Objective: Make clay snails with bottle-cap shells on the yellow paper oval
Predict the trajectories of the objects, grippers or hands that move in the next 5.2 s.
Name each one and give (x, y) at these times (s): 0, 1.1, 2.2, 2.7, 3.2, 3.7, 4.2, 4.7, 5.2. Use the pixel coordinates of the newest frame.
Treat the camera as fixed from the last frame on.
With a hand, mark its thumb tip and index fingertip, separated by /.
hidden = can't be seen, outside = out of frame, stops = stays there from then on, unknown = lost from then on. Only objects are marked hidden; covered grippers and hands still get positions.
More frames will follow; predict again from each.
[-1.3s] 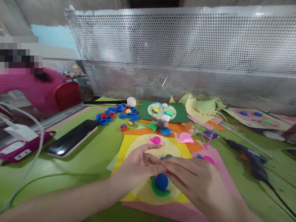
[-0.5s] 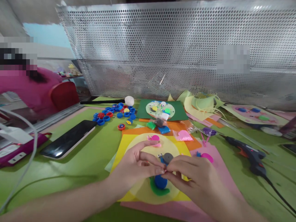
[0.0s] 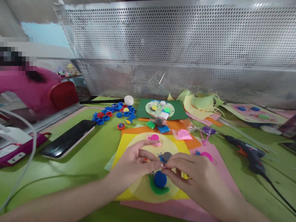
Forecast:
small pink clay strip: (164, 166) (163, 165) (163, 165) (163, 164) (164, 164) (164, 163) (161, 159) (162, 156) (162, 156)
left hand: (165, 163)/(157, 143) (162, 162)/(157, 140) (162, 160)/(158, 143) (162, 159)/(157, 143) (163, 161)/(157, 141) (162, 160)/(157, 141) (162, 155)/(157, 137) (161, 152)/(161, 143) (160, 153)/(162, 144)
right hand: (167, 167)/(168, 174) (169, 165)/(167, 174) (170, 164)/(167, 169) (172, 165)/(166, 167) (173, 164)/(167, 166) (175, 165)/(168, 169) (178, 153)/(174, 149) (187, 144)/(182, 147) (187, 143)/(183, 149)

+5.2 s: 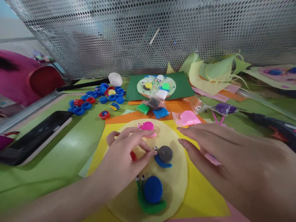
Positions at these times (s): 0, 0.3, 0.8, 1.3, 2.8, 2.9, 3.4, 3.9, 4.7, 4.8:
small pink clay strip: hidden hidden hidden hidden (186, 146) (186, 146) hidden hidden (150, 170) (146, 176)
left hand: (153, 150)/(155, 136) (154, 151)/(157, 136) (146, 152)/(155, 133) (147, 158)/(157, 137) (147, 159)/(162, 141) (147, 159)/(162, 143) (137, 154)/(150, 137) (149, 189)/(152, 187) (142, 170)/(141, 145) (144, 171)/(140, 141)
right hand: (195, 142)/(186, 146) (194, 147)/(185, 143) (196, 150)/(188, 143) (194, 149)/(188, 139) (195, 139)/(208, 154) (194, 140)/(207, 151) (188, 143)/(190, 151) (154, 178)/(157, 185) (157, 167)/(155, 177) (157, 168)/(153, 178)

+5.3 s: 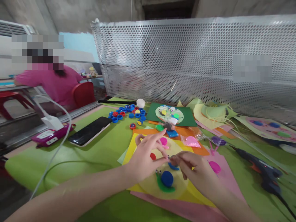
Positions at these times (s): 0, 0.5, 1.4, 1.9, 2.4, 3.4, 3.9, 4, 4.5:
small pink clay strip: (168, 160) (169, 159) (173, 166) stops
left hand: (168, 157)/(169, 133) (170, 158)/(166, 133) (175, 160)/(170, 143) (175, 162)/(169, 142) (176, 164)/(170, 142) (176, 165)/(172, 143) (176, 161)/(172, 144) (176, 161)/(172, 144) (175, 159)/(171, 144)
right hand: (175, 158)/(173, 168) (174, 157)/(173, 166) (174, 169)/(170, 164) (175, 167)/(168, 160) (175, 167)/(169, 161) (176, 165)/(172, 163) (176, 167)/(170, 164) (176, 167)/(170, 164) (176, 166)/(172, 161)

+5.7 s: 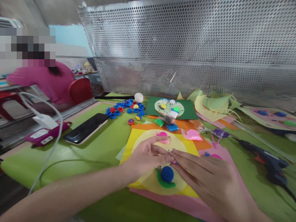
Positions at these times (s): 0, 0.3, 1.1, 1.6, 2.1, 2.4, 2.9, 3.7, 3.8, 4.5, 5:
small pink clay strip: (174, 162) (174, 162) (174, 162) (173, 164) (172, 164) (165, 166) (156, 168) (156, 168) (156, 168) (156, 161) (156, 158)
pale yellow paper oval with clay snails: (160, 162) (160, 162) (160, 162) (160, 162) (160, 162) (160, 162) (160, 162) (161, 158) (163, 157) (164, 152) (164, 152)
bright yellow paper sheet: (162, 162) (162, 162) (162, 162) (162, 162) (162, 162) (162, 162) (162, 162) (163, 160) (165, 158) (165, 153) (165, 153)
left hand: (176, 157)/(170, 139) (175, 158)/(170, 140) (176, 156)/(170, 141) (175, 159)/(171, 142) (176, 161)/(171, 142) (168, 155)/(163, 137) (150, 162)/(150, 153) (149, 144)/(153, 132) (151, 141)/(155, 129) (155, 163)/(162, 143) (154, 159)/(164, 141)
right hand: (185, 163)/(175, 163) (187, 166)/(175, 166) (183, 165)/(174, 163) (185, 167)/(176, 165) (184, 168)/(178, 165) (180, 157)/(180, 152) (176, 156)/(175, 152) (177, 148)/(172, 140) (176, 146)/(172, 138) stops

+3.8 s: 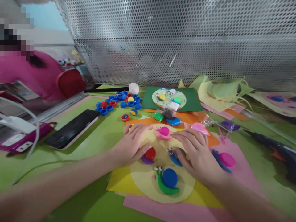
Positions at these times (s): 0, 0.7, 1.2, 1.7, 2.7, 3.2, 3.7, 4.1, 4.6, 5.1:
small pink clay strip: (154, 177) (153, 167) (154, 164) (153, 165) (153, 163) (156, 168) (156, 171) (161, 170) stops
left hand: (147, 142)/(151, 127) (153, 169)/(161, 144) (152, 163)/(162, 144) (154, 168)/(161, 146) (150, 162)/(159, 143) (153, 166)/(162, 151) (155, 168)/(165, 148) (159, 168)/(168, 146) (159, 166)/(165, 139) (158, 161)/(173, 143)
right hand: (177, 146)/(172, 137) (178, 143)/(173, 137) (178, 143)/(172, 137) (177, 143)/(171, 138) (177, 144)/(172, 140) (174, 153)/(169, 148) (175, 162)/(167, 159) stops

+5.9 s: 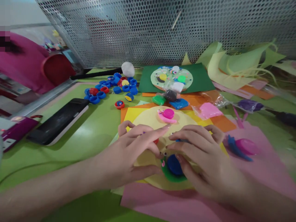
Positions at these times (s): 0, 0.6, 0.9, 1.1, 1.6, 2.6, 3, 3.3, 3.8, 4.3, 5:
left hand: (162, 168)/(170, 129) (162, 169)/(171, 133) (162, 163)/(174, 139) (162, 163)/(173, 138) (162, 164)/(171, 136) (153, 158)/(168, 146) (151, 159)/(170, 146) (151, 159)/(172, 154) (154, 158)/(168, 144) (156, 161)/(170, 143) (153, 166)/(171, 158)
right hand: (183, 153)/(173, 153) (183, 154)/(174, 154) (182, 154)/(174, 154) (182, 154)/(175, 154) (181, 153)/(174, 155) (183, 158)/(172, 157) (181, 163)/(170, 160) (178, 165)/(169, 162) (180, 160)/(171, 160) (181, 155)/(172, 156) (181, 150)/(169, 148)

